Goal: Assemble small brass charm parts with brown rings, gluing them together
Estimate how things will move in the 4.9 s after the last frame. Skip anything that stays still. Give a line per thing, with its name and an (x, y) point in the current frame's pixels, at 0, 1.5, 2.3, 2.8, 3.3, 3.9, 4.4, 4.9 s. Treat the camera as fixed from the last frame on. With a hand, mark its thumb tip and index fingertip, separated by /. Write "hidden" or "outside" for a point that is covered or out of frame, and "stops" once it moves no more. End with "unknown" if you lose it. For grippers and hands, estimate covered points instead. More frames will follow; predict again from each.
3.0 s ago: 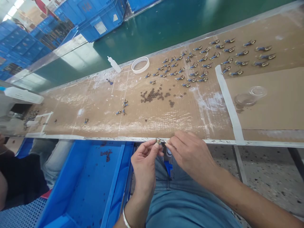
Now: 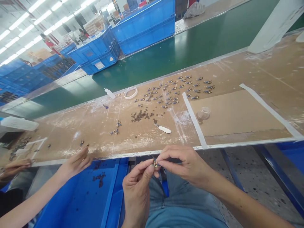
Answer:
small brass and blue charm: (156, 164) (155, 165) (179, 156) (204, 112) (208, 104) (207, 102) (172, 114) (130, 141)
left hand: (153, 167)/(152, 160) (154, 166)/(152, 161) (176, 156)/(176, 156) (205, 115)/(203, 115) (206, 102)/(206, 106) (205, 102)/(206, 107) (172, 115)/(169, 115) (131, 142)/(129, 142)
right hand: (160, 161)/(157, 167) (164, 167)/(162, 170) (188, 157)/(182, 159) (239, 114)/(233, 115) (236, 110)/(229, 111) (237, 110)/(230, 111) (241, 112)/(233, 112) (171, 139)/(167, 138)

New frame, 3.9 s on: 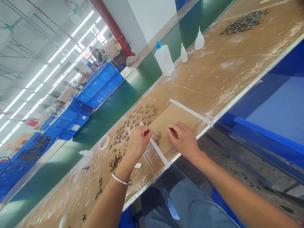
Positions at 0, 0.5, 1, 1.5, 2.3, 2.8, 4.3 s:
small brass and blue charm: (152, 131) (126, 161) (111, 202) (117, 192) (118, 191) (119, 188) outside
left hand: (150, 132)/(153, 135) (125, 163)/(125, 162) (111, 203)/(112, 203) (116, 194)/(117, 195) (118, 191)/(119, 193) (118, 189)/(120, 193) outside
right hand: (170, 129)/(168, 131) (171, 130)/(169, 131) (131, 186)/(126, 187) (125, 187)/(122, 190) (125, 186)/(122, 190) (126, 185)/(123, 189) outside

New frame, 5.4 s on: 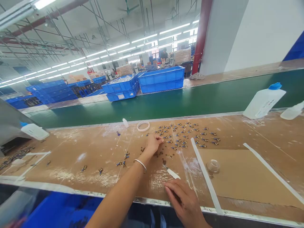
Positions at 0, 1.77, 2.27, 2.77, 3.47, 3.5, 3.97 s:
small brass and blue charm: (101, 171) (100, 176) (109, 180) (122, 205) (129, 206) (130, 205) (133, 208)
left hand: (164, 137)/(162, 137) (102, 174)/(104, 174) (107, 183)/(107, 181) (121, 209)/(121, 205) (129, 211)/(127, 206) (130, 211)/(127, 205) (130, 219)/(132, 213)

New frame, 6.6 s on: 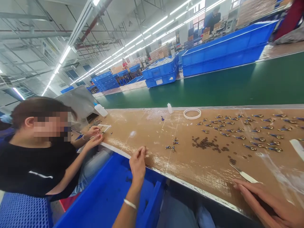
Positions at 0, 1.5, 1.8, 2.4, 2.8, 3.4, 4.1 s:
small brass and blue charm: (144, 148) (208, 201) (210, 205) (216, 211) outside (225, 227) (218, 209)
left hand: (144, 149)/(146, 149) (198, 204)/(194, 196) (197, 210)/(203, 204) (201, 223)/(217, 222) outside outside (202, 207)/(199, 203)

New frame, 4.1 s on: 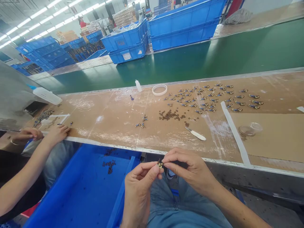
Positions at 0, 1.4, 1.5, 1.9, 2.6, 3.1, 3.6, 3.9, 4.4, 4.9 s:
small brass and blue charm: (161, 165) (165, 172) (166, 172) (164, 171) (160, 162) (169, 165) (179, 170) (178, 162) (202, 165) (201, 113)
left hand: (159, 166)/(158, 164) (160, 183)/(167, 179) (160, 183)/(167, 179) (160, 181)/(166, 175) (160, 163)/(158, 159) (165, 166)/(160, 160) (176, 173)/(172, 169) (176, 167)/(171, 162) (199, 172)/(214, 173) unknown
right hand: (165, 162)/(162, 166) (169, 171)/(166, 173) (169, 171)/(166, 173) (169, 171)/(165, 173) (170, 163)/(164, 165) (177, 166)/(172, 167) (191, 173)/(185, 173) (204, 167)/(196, 163) (227, 160)/(218, 158) (285, 142)/(267, 138)

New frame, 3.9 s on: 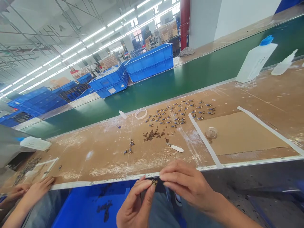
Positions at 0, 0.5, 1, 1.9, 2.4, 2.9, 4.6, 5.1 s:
small brass and blue charm: (155, 182) (164, 180) (168, 132) (170, 103) hidden hidden hidden hidden
left hand: (153, 188)/(149, 184) (165, 187)/(170, 184) unknown
right hand: (169, 181)/(162, 179) (187, 169)/(180, 169) (228, 142)/(220, 141) (229, 134)/(224, 131) (230, 137)/(225, 135) (228, 137)/(226, 135) unknown

